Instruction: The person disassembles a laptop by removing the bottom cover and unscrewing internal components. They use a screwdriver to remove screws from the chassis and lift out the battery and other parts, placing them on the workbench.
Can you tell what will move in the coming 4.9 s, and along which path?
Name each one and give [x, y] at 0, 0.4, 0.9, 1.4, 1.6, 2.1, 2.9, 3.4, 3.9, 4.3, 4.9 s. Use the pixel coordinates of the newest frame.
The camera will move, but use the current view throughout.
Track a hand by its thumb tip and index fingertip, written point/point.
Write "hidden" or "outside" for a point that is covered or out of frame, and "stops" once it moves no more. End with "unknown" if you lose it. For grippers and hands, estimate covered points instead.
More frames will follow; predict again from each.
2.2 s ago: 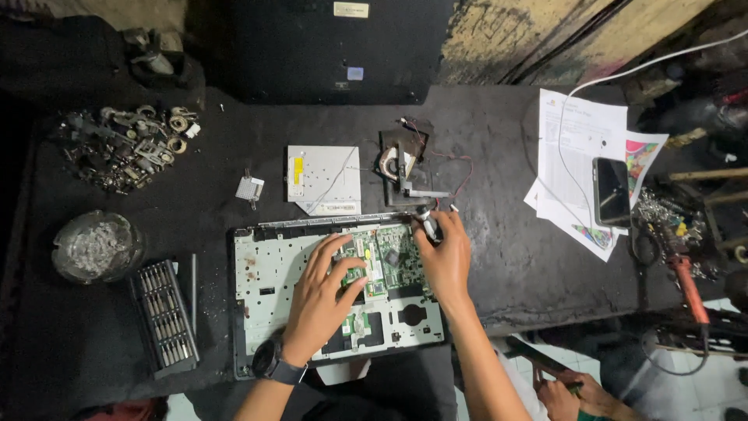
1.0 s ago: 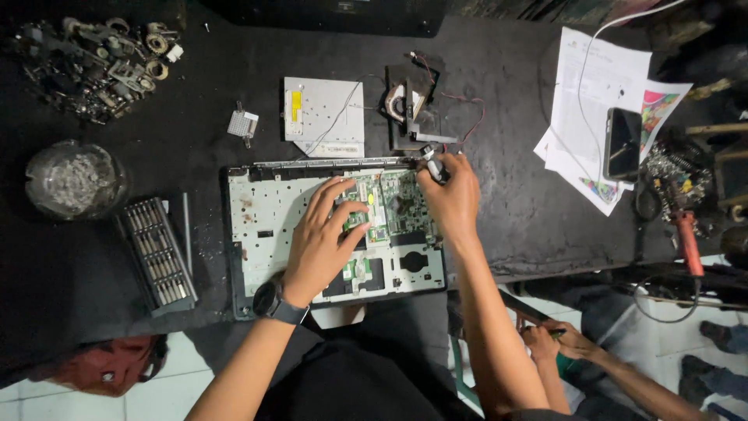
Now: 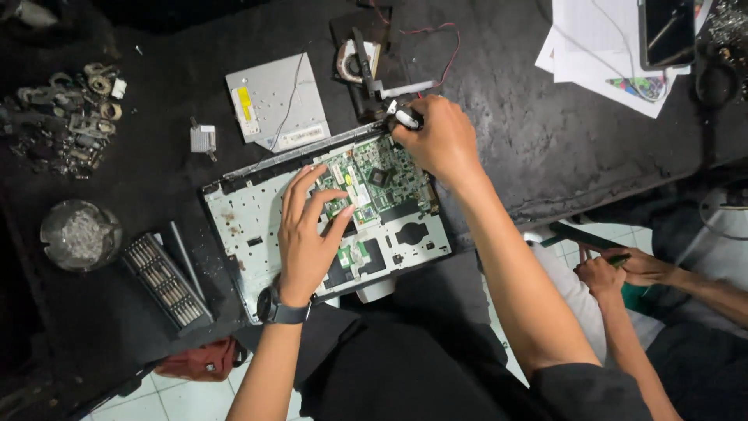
black and white screwdriver: [404, 117] [406, 116] [409, 112] [410, 114] [406, 117] [406, 107] [403, 113] [404, 109] [409, 113] [438, 166] [436, 169]
left hand: [352, 206]/[345, 198] [351, 205]/[344, 198] [351, 206]/[345, 199] [351, 208]/[345, 199] [352, 203]/[345, 196] [352, 207]/[346, 198] [351, 208]/[345, 199] [352, 208]/[345, 199] [352, 207]/[347, 198] [352, 211]/[347, 194] [355, 229]/[318, 180]
right hand: [398, 133]/[406, 119] [396, 131]/[407, 117] [394, 131]/[402, 121] [396, 132]/[402, 121] [401, 127]/[408, 113] [397, 126]/[405, 108] [393, 130]/[401, 117] [393, 127]/[404, 112] [397, 126]/[408, 107] [418, 168]/[431, 152] [423, 174]/[433, 156]

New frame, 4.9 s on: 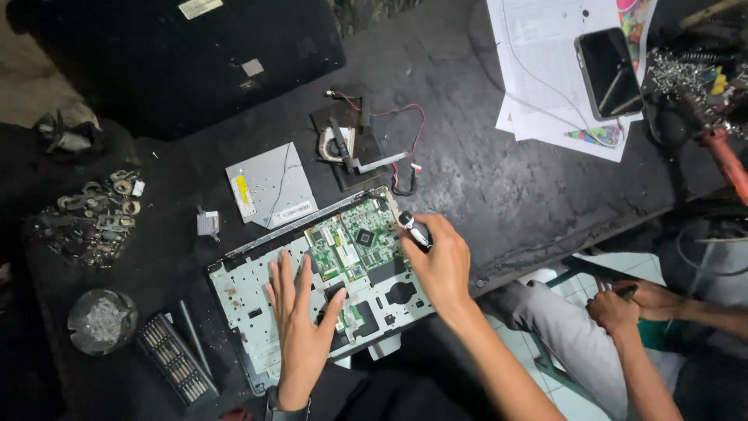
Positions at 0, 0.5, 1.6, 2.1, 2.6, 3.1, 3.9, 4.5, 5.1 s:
black and white screwdriver: [416, 232] [414, 232] [445, 345] [449, 374] [450, 369] [453, 376] [453, 378] [463, 406] [455, 388]
left hand: [343, 297]/[306, 255] [347, 296]/[303, 257] [307, 384]/[317, 374] [239, 279]/[244, 271] [228, 192]/[233, 192] [240, 195]/[246, 194] [251, 203]/[247, 206] [325, 352]/[333, 346] [384, 366]/[397, 363]
right hand: [404, 238]/[413, 219] [407, 237]/[404, 211] [435, 350]/[434, 311] [439, 376]/[429, 358] [441, 370]/[433, 350] [442, 378]/[435, 358] [442, 379]/[435, 360] [447, 386]/[438, 367] [443, 379]/[499, 388]

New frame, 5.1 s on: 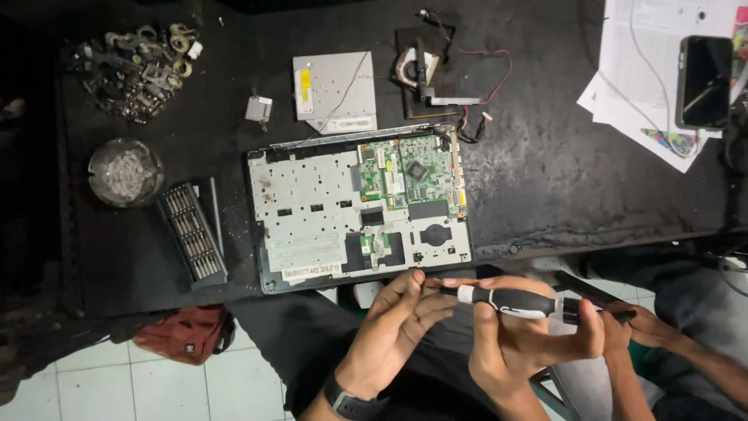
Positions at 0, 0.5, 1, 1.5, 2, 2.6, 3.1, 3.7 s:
black and white screwdriver: [512, 303] [503, 301] [491, 302] [505, 246] [404, 109] [392, 115] [374, 130] [373, 133]
tiny screw: [422, 287] [423, 289] [421, 271] hidden hidden hidden hidden hidden
left hand: [415, 285]/[428, 285] [418, 287]/[429, 285] [418, 274]/[435, 279] [390, 253]/[414, 242] [401, 215]/[383, 168] [399, 214]/[384, 173] [402, 214]/[385, 175] [402, 217]/[384, 166]
right hand: [493, 296]/[571, 304] [483, 302]/[564, 301] [449, 292]/[525, 309] [458, 234]/[550, 234] [390, 125]/[430, 84] [379, 134]/[413, 90] [371, 148]/[377, 104] [365, 144]/[372, 113]

